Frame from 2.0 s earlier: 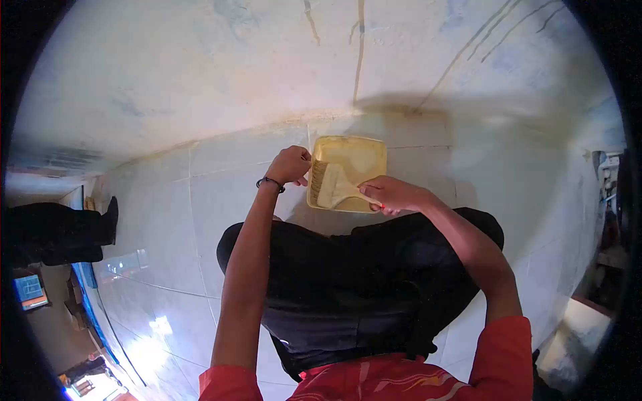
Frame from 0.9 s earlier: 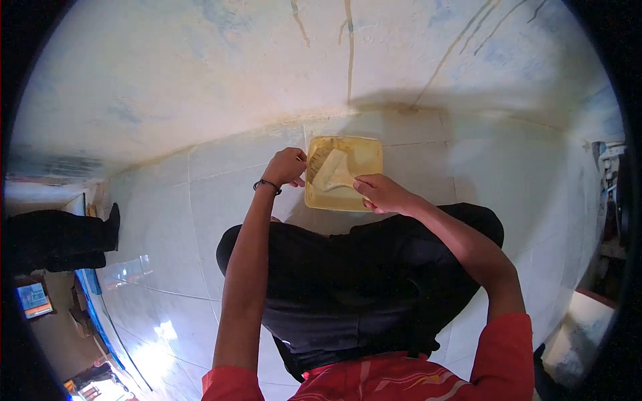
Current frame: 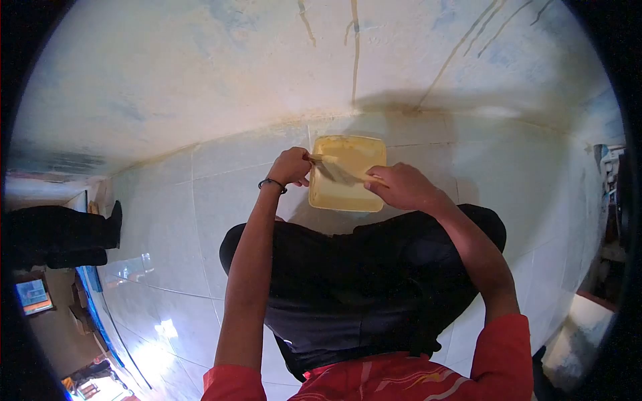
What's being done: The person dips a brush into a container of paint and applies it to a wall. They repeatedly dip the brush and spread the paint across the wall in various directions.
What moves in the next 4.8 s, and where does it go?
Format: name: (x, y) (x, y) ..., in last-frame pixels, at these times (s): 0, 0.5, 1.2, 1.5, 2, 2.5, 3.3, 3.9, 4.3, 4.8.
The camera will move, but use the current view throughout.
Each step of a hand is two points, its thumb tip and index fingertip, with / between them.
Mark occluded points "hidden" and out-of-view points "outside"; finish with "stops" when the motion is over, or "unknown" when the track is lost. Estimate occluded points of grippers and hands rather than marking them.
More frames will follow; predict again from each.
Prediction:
wide paint brush with red-tipped handle: (343, 173) (348, 164) (335, 180) (336, 184) (353, 157) (394, 129) (412, 76) hidden hidden (415, 24)
left hand: (309, 163)/(309, 166) (311, 165)/(309, 165) (310, 164)/(307, 164) (309, 164)/(307, 164) (308, 160)/(303, 163) (321, 193)/(315, 174) (319, 204)/(312, 185) (312, 206)/(304, 191) (315, 208)/(309, 188) (320, 207)/(312, 189)
right hand: (368, 184)/(375, 182) (373, 184)/(379, 174) (358, 197)/(363, 188) (360, 202)/(364, 193) (383, 173)/(386, 162) (396, 144)/(397, 151) (432, 112)/(430, 125) unknown

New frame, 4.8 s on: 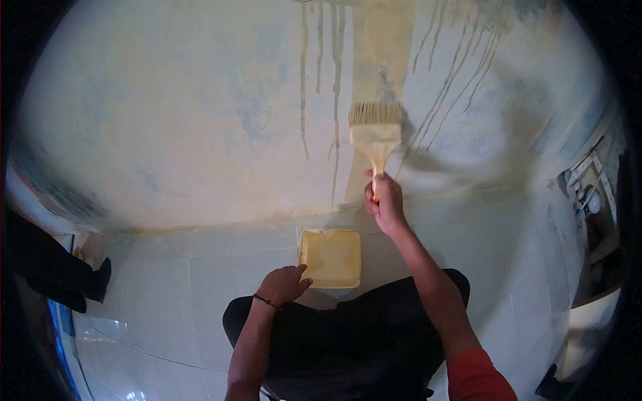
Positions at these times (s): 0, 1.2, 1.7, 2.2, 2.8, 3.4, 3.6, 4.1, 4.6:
wide paint brush with red-tipped handle: (376, 140) outside (439, 28) (404, 158) (378, 222) (397, 187) (418, 164) (397, 209) (405, 191)
left hand: (311, 280)/(303, 268) (312, 278)/(302, 277) (312, 278)/(303, 275) (314, 280)/(304, 275) (314, 277)/(305, 272) (312, 278)/(304, 271) (312, 278)/(304, 270) (315, 278)/(306, 270) (316, 276)/(311, 253)
right hand: (379, 176)/(367, 174) (460, 17)/(441, 19) (442, 67)/(426, 69) (410, 189)/(401, 194) (381, 235)/(379, 240) (408, 210)/(400, 215) (423, 200)/(413, 202) (401, 220)/(398, 223) (414, 207)/(408, 212)

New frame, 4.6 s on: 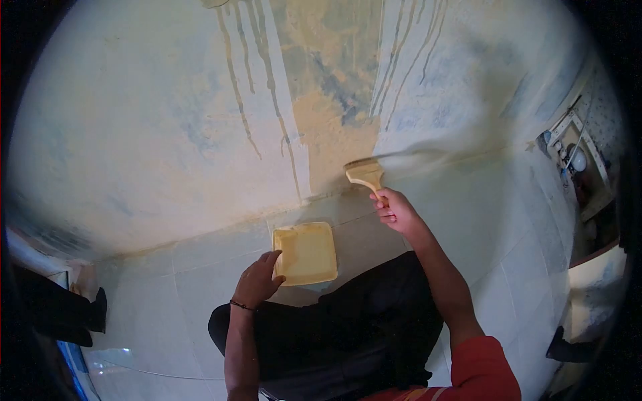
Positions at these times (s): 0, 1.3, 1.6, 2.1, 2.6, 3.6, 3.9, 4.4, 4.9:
wide paint brush with red-tipped handle: (367, 175) (359, 197) (361, 193) (369, 165) (401, 19) outside outside (401, 105) (383, 162)
left hand: (288, 275)/(280, 253) (248, 223)/(249, 222) (249, 243)/(248, 241) (252, 246)/(248, 243) (255, 245)/(250, 240) (254, 246)/(250, 242) stops
right hand: (379, 191)/(373, 197) (364, 209)/(366, 213) (361, 206)/(367, 210) (371, 188)/(378, 193) (432, 32)/(432, 51) outside (420, 29)/outside (398, 138)/(408, 113) (387, 194)/(387, 166)

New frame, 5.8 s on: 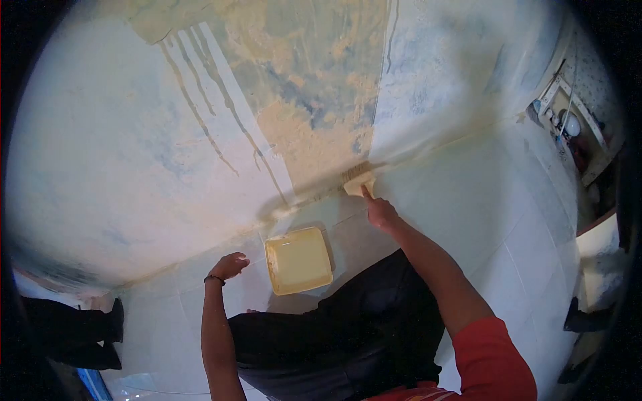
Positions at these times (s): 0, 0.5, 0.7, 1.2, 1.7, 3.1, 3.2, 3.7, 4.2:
wide paint brush with red-tipped handle: (360, 182) (359, 195) (358, 192) (359, 172) (380, 124) (361, 190) (363, 193) (368, 181) (379, 154)
right hand: (373, 213)/(365, 184) (370, 218)/(363, 196) (369, 211)/(361, 192) (370, 196)/(365, 172) (384, 163)/(387, 133) (375, 208)/(363, 191) (374, 211)/(366, 193) (378, 198)/(371, 180) (388, 180)/(386, 155)

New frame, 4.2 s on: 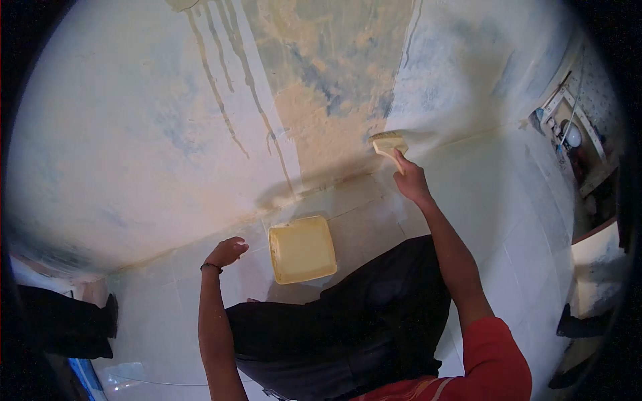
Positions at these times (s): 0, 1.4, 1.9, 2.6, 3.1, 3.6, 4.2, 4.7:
wide paint brush with red-tipped handle: (390, 146) (400, 107) (392, 142) (427, 153) outside (423, 34) (389, 143) (425, 76)
right hand: (398, 173)/(397, 147) (402, 138)/(408, 113) (400, 170)/(401, 144) (420, 180)/(424, 160) (440, 18)/outside (421, 72)/(433, 40) (397, 174)/(398, 147) (430, 117)/(435, 83)

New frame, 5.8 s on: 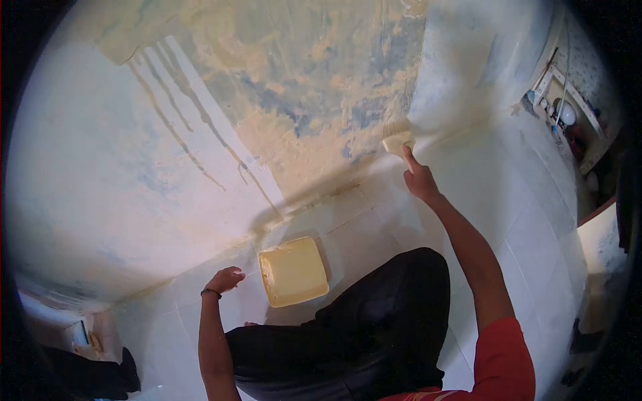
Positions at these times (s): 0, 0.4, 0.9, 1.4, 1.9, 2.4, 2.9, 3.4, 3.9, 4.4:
wide paint brush with red-tipped handle: (399, 142) (387, 183) (398, 147) (430, 40) outside (394, 117) (382, 156) (383, 166) (385, 150) (382, 122)
right hand: (408, 172)/(406, 144) (401, 203)/(392, 183) (414, 173)/(407, 148) (449, 80)/(443, 42) (444, 13)/outside (391, 147)/(403, 120) (374, 182)/(387, 161) (369, 186)/(373, 178) (395, 150)/(405, 156) (384, 159)/(392, 126)

